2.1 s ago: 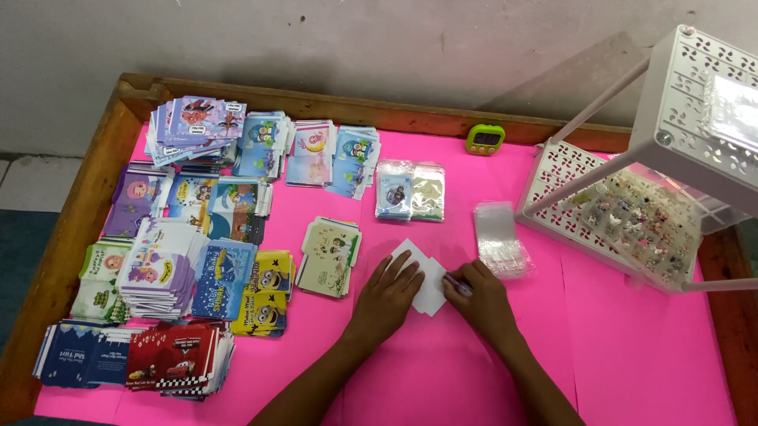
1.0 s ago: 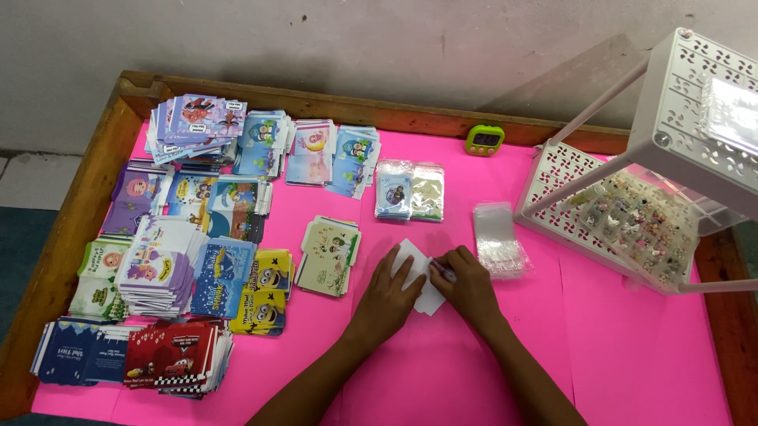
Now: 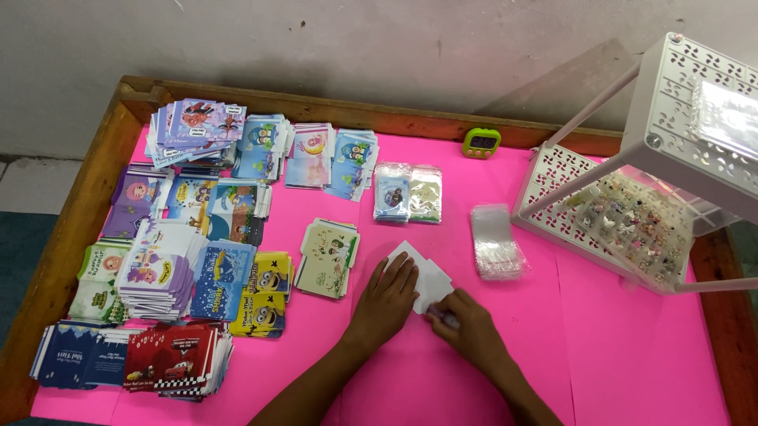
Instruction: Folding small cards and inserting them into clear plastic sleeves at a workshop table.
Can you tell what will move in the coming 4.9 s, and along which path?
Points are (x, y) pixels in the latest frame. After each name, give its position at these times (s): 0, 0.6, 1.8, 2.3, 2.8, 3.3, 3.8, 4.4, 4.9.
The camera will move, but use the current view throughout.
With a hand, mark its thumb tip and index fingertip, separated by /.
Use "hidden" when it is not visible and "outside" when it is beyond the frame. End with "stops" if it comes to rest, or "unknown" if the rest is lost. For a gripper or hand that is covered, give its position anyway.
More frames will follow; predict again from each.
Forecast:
small purple glue stick: (444, 316) (445, 276) (440, 324) (438, 271) (442, 276) (441, 323) (454, 293) (439, 270) (449, 312)
right hand: (429, 320)/(439, 315) (433, 274)/(442, 271) (426, 325)/(433, 320) (427, 268)/(435, 266) (431, 275)/(441, 273) (428, 326)/(436, 319) (441, 293)/(451, 294) (428, 267)/(436, 266) (440, 309)/(447, 309)

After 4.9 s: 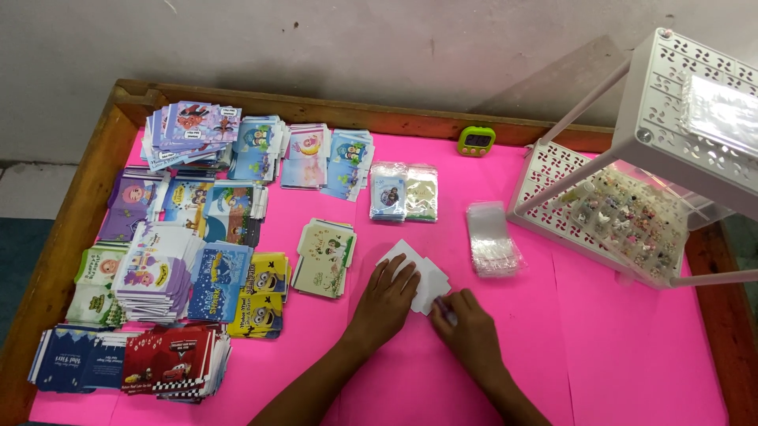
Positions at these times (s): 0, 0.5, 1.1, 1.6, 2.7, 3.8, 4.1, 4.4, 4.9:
small purple glue stick: (445, 310) (489, 295) (543, 286) (536, 284) stops
left hand: (406, 287)/(416, 274) (403, 295)/(422, 276) (427, 325)/(423, 276) (420, 308)/(425, 279) (416, 303)/(423, 284) (416, 306)/(423, 303) (411, 307)/(423, 301) (404, 308)/(422, 302) (403, 308)/(422, 300)
right hand: (437, 307)/(443, 308) (482, 300)/(482, 287) (526, 288)/(551, 274) (459, 312)/(459, 299) (439, 298)/(443, 295) (440, 301)/(448, 291) (442, 301)/(451, 294) (455, 290)/(455, 285) (418, 311)/(428, 326)

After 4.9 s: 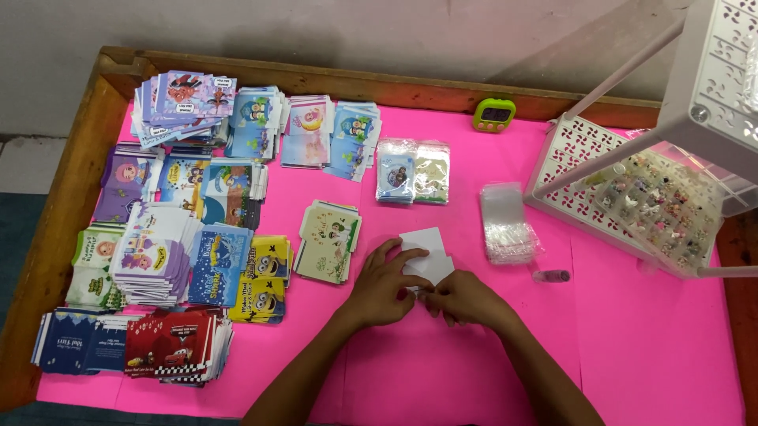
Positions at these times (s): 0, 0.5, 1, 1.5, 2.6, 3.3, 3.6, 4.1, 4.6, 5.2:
cream printed card envelope with white inside: (426, 260) (426, 260) (427, 263) (427, 263) (424, 275) (422, 284) (420, 285) (411, 282) stops
left hand: (409, 299)/(429, 290) (410, 299)/(430, 278) (409, 300)/(428, 277) (410, 301)/(427, 277) (427, 291)/(428, 280) (438, 283)/(437, 267) (431, 280)/(436, 267) (420, 285)/(433, 267) stops
right hand: (424, 302)/(435, 317) (427, 303)/(440, 316) (447, 296)/(460, 308) (447, 292)/(459, 308) (448, 283)/(453, 258) (444, 288)/(447, 269) (456, 285)/(449, 269) (455, 295)/(447, 272) stops

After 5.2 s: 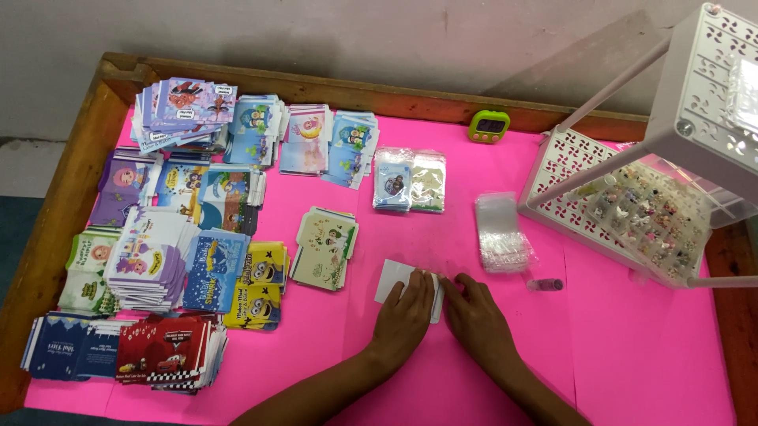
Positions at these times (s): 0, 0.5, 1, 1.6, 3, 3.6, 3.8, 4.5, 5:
cream printed card envelope with white inside: (407, 291) (408, 291) (408, 292) (404, 288) (413, 303) (429, 316) (429, 319) (420, 337) (435, 318)
left hand: (420, 297)/(428, 273) (418, 301)/(430, 275) (415, 307)/(428, 281) (421, 303)/(422, 294) (425, 291)/(419, 281) (426, 290)/(420, 290) (426, 292)/(421, 286) (424, 298)/(415, 301) (419, 306)/(408, 306)
right hand: (451, 300)/(443, 279) (456, 304)/(447, 279) (461, 278)/(457, 279) (421, 273)/(435, 294) (436, 291)/(438, 283) (439, 293)/(439, 288) (441, 287)/(435, 276) (430, 296)/(428, 294) (448, 283)/(445, 284)

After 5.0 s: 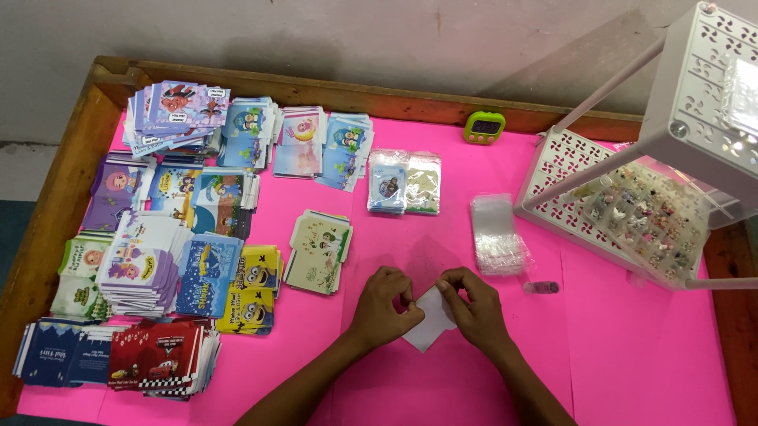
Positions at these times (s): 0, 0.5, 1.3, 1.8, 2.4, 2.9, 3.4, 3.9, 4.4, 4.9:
cream printed card envelope with white inside: (429, 319) (428, 315) (413, 312) (424, 301) (416, 283) (431, 267) stops
left hand: (413, 308)/(402, 308) (413, 298)/(412, 293) (409, 274)/(408, 279) (417, 279)/(419, 288) (401, 263)/(404, 259) (414, 284)/(407, 256) (421, 287)/(410, 260) (421, 286)/(412, 262) (421, 284)/(413, 271) (420, 280)/(411, 270)
right hand: (441, 284)/(439, 286) (446, 279)/(441, 282) (438, 290)/(434, 287) (454, 280)/(449, 274) (441, 291)/(436, 280) (445, 282)/(446, 276) (444, 281)/(464, 272) (446, 279)/(470, 266) (445, 279)/(471, 266) (456, 271)/(469, 253)

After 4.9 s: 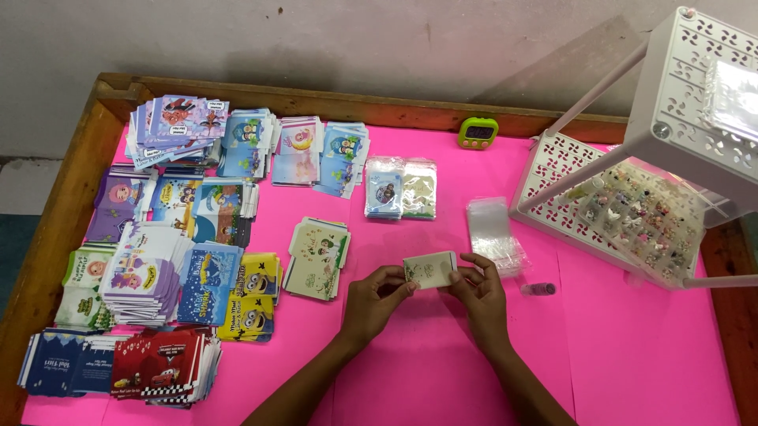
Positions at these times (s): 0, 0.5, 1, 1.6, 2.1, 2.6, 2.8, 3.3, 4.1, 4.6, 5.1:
cream printed card envelope with white inside: (430, 270) (432, 272) (432, 272) (431, 271) (431, 269) (433, 271) (432, 271) (432, 272) (436, 309) (428, 305) (424, 318)
left hand: (415, 284)/(407, 275) (418, 284)/(410, 275) (416, 284)/(410, 275) (419, 288)/(412, 278) (425, 293)/(416, 288) (423, 290)/(416, 291) (424, 290)/(417, 291) (424, 287)/(418, 292) (411, 287)/(422, 289) (416, 286)/(414, 274) (418, 292)/(418, 291)
right hand: (450, 275)/(464, 256) (433, 288)/(456, 265) (437, 285)/(443, 278) (442, 279)/(445, 282) (423, 292)/(436, 274) (427, 289)/(435, 279) (429, 288)/(434, 279) (421, 294)/(432, 280) (438, 295)/(432, 285) (432, 293)/(432, 282) (424, 299)/(420, 294)

